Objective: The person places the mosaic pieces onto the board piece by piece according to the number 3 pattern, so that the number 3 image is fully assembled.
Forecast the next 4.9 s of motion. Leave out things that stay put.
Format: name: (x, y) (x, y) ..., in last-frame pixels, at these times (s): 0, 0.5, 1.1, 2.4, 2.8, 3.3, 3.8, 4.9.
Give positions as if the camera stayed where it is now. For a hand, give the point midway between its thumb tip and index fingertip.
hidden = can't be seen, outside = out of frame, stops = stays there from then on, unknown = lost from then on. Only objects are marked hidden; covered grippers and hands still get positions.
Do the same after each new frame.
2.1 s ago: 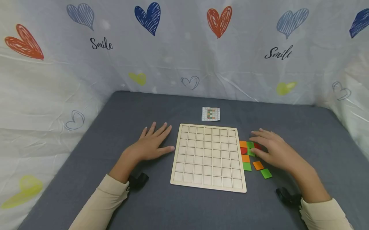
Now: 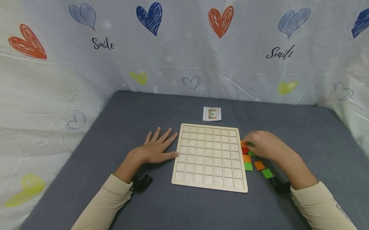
orange square tile: (244, 144) (244, 144) (241, 139) (202, 137) stops
right hand: (243, 147) (245, 149) (239, 142) (202, 139) (201, 139) (209, 141) (236, 146) (252, 148)

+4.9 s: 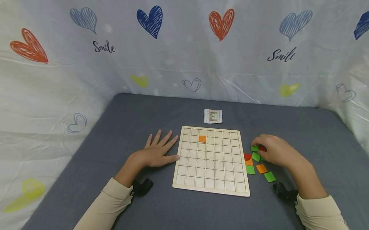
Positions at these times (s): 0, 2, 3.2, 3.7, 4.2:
right hand: (253, 151) (252, 150) (203, 142) (203, 140) (198, 142)

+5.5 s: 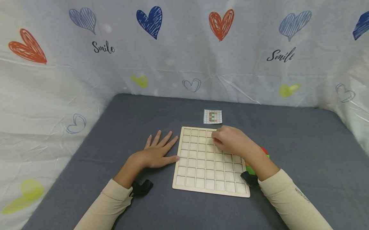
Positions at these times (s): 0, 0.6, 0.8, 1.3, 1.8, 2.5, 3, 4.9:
green square tile: (254, 149) (254, 149) (254, 149) (254, 149) (254, 147) (247, 144) (237, 143) (210, 141)
right hand: (216, 142) (217, 144) (218, 146) (245, 144) (250, 147) (244, 145) (235, 145) (222, 145)

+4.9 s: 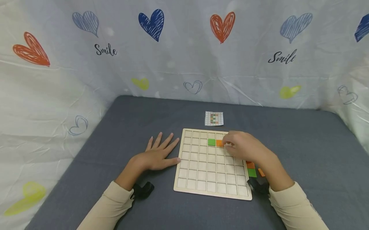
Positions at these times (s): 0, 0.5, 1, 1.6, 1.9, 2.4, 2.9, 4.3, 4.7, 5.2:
red quarter-circle tile: hidden hidden (250, 144) (247, 144) (246, 143) (235, 143) (220, 142) (202, 143) stops
right hand: (224, 147) (260, 153) (248, 147) (245, 145) (244, 145) (233, 145) (219, 143) (202, 145) (206, 144) (230, 147)

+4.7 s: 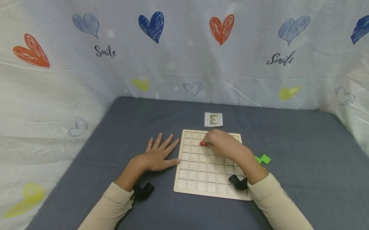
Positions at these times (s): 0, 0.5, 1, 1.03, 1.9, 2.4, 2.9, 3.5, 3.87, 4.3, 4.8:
green square tile: (265, 159) (265, 159) (265, 159) (265, 159) (266, 157) (260, 155) (249, 152) (227, 149) (218, 150) (207, 151) (202, 150)
right hand: (206, 145) (230, 148) (259, 157) (260, 158) (260, 160) (254, 157) (243, 154) (223, 152) (214, 153) (206, 154) (200, 153)

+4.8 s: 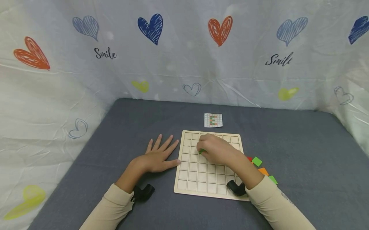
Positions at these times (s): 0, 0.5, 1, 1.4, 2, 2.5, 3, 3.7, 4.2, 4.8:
orange square tile: (250, 167) (250, 167) (250, 167) (250, 167) (249, 165) (248, 165) (249, 164) (245, 162) (234, 162) (220, 161)
right hand: (199, 154) (201, 154) (221, 154) (243, 163) (247, 166) (246, 165) (247, 166) (243, 164) (234, 163) (219, 162)

